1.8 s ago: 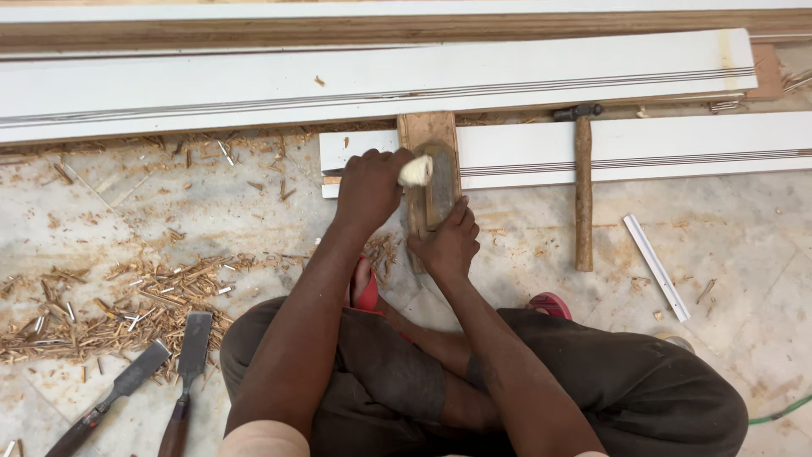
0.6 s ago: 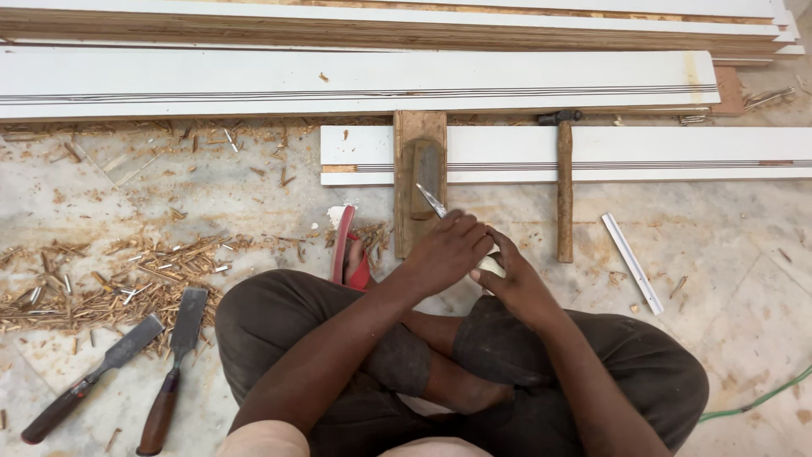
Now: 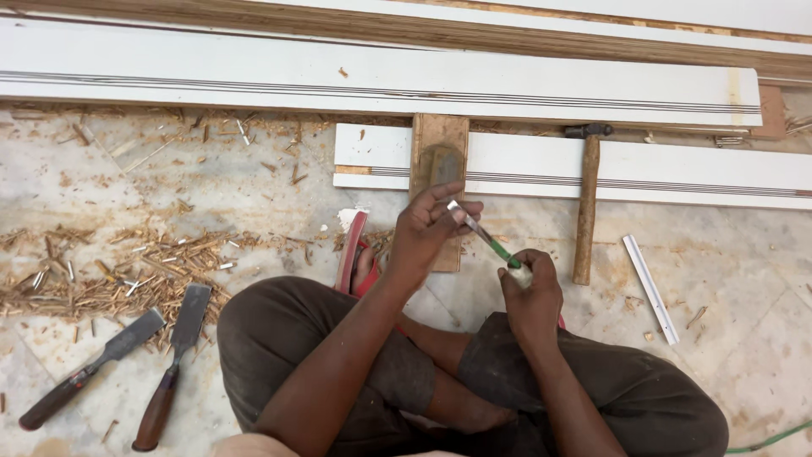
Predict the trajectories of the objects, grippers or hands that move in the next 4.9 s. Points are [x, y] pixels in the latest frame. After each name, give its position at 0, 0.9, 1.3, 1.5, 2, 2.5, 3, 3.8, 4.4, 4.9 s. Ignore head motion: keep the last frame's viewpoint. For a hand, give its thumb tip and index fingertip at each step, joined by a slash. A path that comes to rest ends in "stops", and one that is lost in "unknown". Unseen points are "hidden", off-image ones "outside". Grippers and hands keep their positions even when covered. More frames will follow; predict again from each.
green-handled chisel with white end: [496, 246] [497, 253] [491, 257] [489, 256] [500, 249] [491, 249] [483, 253] [482, 233] [443, 239] [432, 225]
sharpening stone: [443, 175] [443, 175] [443, 175] [443, 175] [444, 173] [420, 177] [436, 182] [442, 178] [418, 183] [392, 167]
short wooden board: [436, 188] [436, 188] [436, 188] [436, 188] [436, 188] [436, 188] [436, 188] [439, 184] [420, 192] [395, 182]
left hand: [459, 213]/[461, 189] [464, 211]/[468, 215] [452, 200]/[465, 209] [449, 204]/[463, 208] [456, 215]/[429, 183] [421, 203]/[399, 182] [443, 226]/[417, 190] [453, 221]/[427, 181] [422, 226]/[400, 188] [410, 238]/[378, 188]
right hand: [502, 272]/[519, 259] [501, 266]/[507, 254] [489, 268]/[495, 260] [488, 263]/[482, 272] [503, 247]/[492, 256] [482, 249]/[487, 249] [477, 255]/[484, 237] [473, 240]/[477, 230] [439, 246]/[443, 234] [425, 232]/[429, 220]

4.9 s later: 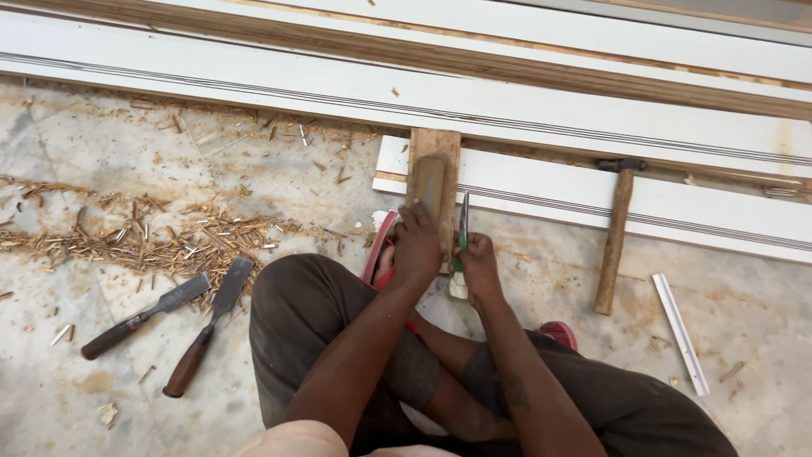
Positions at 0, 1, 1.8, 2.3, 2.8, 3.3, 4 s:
green-handled chisel with white end: [462, 244] [693, 339] [595, 337] [530, 320] [482, 248] [471, 227] [450, 222]
short wooden board: [430, 199] [452, 270] [438, 201] [440, 194] stops
left hand: [440, 255]/[414, 204] [501, 214]/[489, 167] [426, 278]/[424, 263] [417, 276]/[415, 262] [468, 261]/[481, 210] [433, 212]/[433, 184] [472, 356]/[461, 306]
right hand: [455, 250]/[459, 239] [688, 344]/[693, 309] [597, 330]/[595, 306] [529, 316]/[529, 286] [478, 263]/[480, 240] [472, 240]/[473, 222] [445, 217]/[451, 207]

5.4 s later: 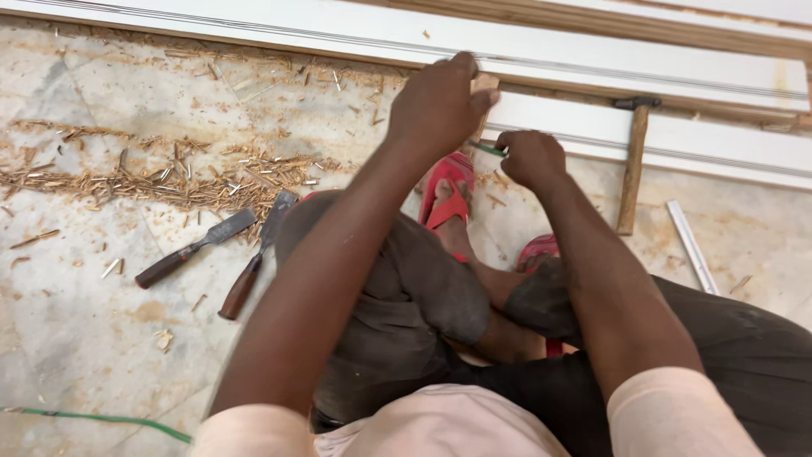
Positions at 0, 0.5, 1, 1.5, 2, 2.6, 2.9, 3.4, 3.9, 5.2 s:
green-handled chisel with white end: [497, 151] [499, 150] [504, 145] [497, 147] [498, 145] [504, 142] [506, 135] [513, 140] [513, 152] [510, 125]
short wooden board: [477, 126] [461, 141] [464, 138] [470, 137] [469, 132] [454, 107] stops
left hand: [492, 95]/[468, 81] [444, 158]/[434, 175] [436, 166]/[438, 178] [436, 103]/[415, 122] [481, 67]/[465, 76] [509, 152]/[507, 143] [521, 142]/[511, 136] [515, 151]/[518, 145] [511, 163]/[510, 158] [511, 137]/[508, 132]
right hand: [510, 162]/[497, 151] [514, 159]/[501, 149] [521, 157]/[508, 148] [516, 155]/[508, 153] [515, 155]/[504, 151] [506, 146]/[510, 140] [520, 127]/[528, 121] [512, 142]/[519, 141] [513, 144]/[526, 147] [506, 123]/[521, 129]

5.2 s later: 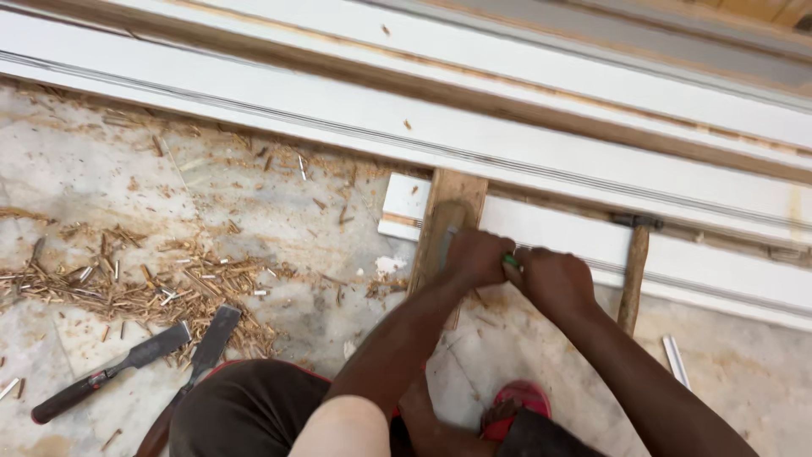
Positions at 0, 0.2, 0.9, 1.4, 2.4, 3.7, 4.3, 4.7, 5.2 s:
green-handled chisel with white end: [510, 260] [506, 297] [503, 291] [508, 289] [505, 295] [498, 295] [498, 328] [500, 330] [498, 284]
left hand: [509, 270]/[507, 260] [506, 293]/[504, 281] [503, 298]/[498, 288] [503, 297]/[500, 288] [501, 298]/[499, 288] [495, 303]/[493, 293] [492, 337]/[492, 328] [502, 335]/[498, 326] [499, 295]/[496, 286]
right hand: [506, 268]/[522, 271] [509, 288]/[521, 288] [503, 298]/[515, 295] [506, 299]/[528, 298] [502, 299]/[525, 300] [498, 304]/[521, 315] [499, 328]/[521, 333] [502, 329]/[522, 332] [499, 304]/[518, 310]

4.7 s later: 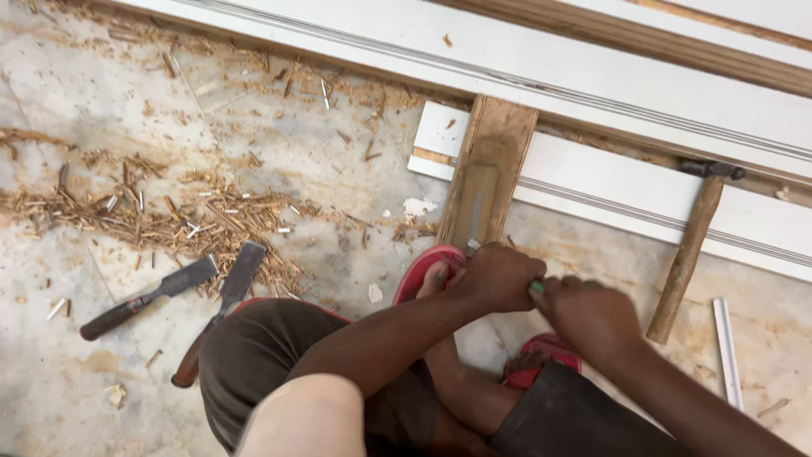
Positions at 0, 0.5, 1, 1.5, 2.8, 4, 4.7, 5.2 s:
green-handled chisel with white end: [534, 287] [536, 237] [529, 276] [532, 277] [537, 237] [541, 238] [537, 245] [535, 285]
left hand: [535, 292]/[531, 281] [536, 249]/[533, 239] [528, 275]/[527, 265] [527, 282]/[523, 272] [539, 248]/[535, 236] [532, 252]/[531, 238] [531, 254]/[531, 241] [533, 288]/[532, 274]
right hand: [537, 287]/[559, 291] [535, 260]/[556, 267] [528, 291]/[551, 295] [529, 290]/[554, 293] [541, 256]/[556, 248] [539, 251]/[557, 245] [537, 257]/[555, 254] [535, 288]/[554, 286]

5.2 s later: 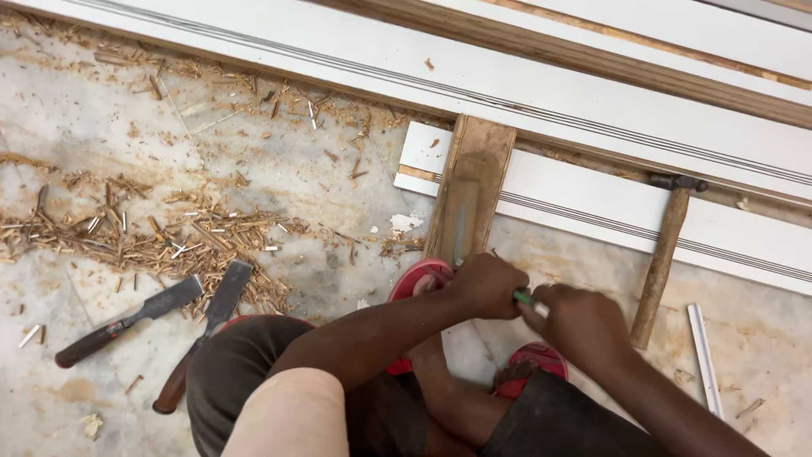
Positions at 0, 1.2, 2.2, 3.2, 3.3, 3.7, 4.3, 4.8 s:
green-handled chisel with white end: [520, 296] [527, 252] [527, 257] [586, 240] [618, 263] [543, 383] [532, 394] [526, 386]
left hand: [519, 299]/[518, 286] [523, 259]/[521, 245] [521, 259]/[519, 246] [549, 240]/[546, 206] [538, 268]/[520, 231] [556, 353]/[576, 337] [547, 374]/[573, 364] [560, 403]/[572, 385]
right hand: [521, 299]/[538, 296] [524, 269]/[545, 273] [525, 263]/[542, 260] [611, 261]/[602, 263] [638, 286]/[615, 291] [556, 367]/[518, 391] [549, 376]/[508, 374] [542, 357]/[509, 338]

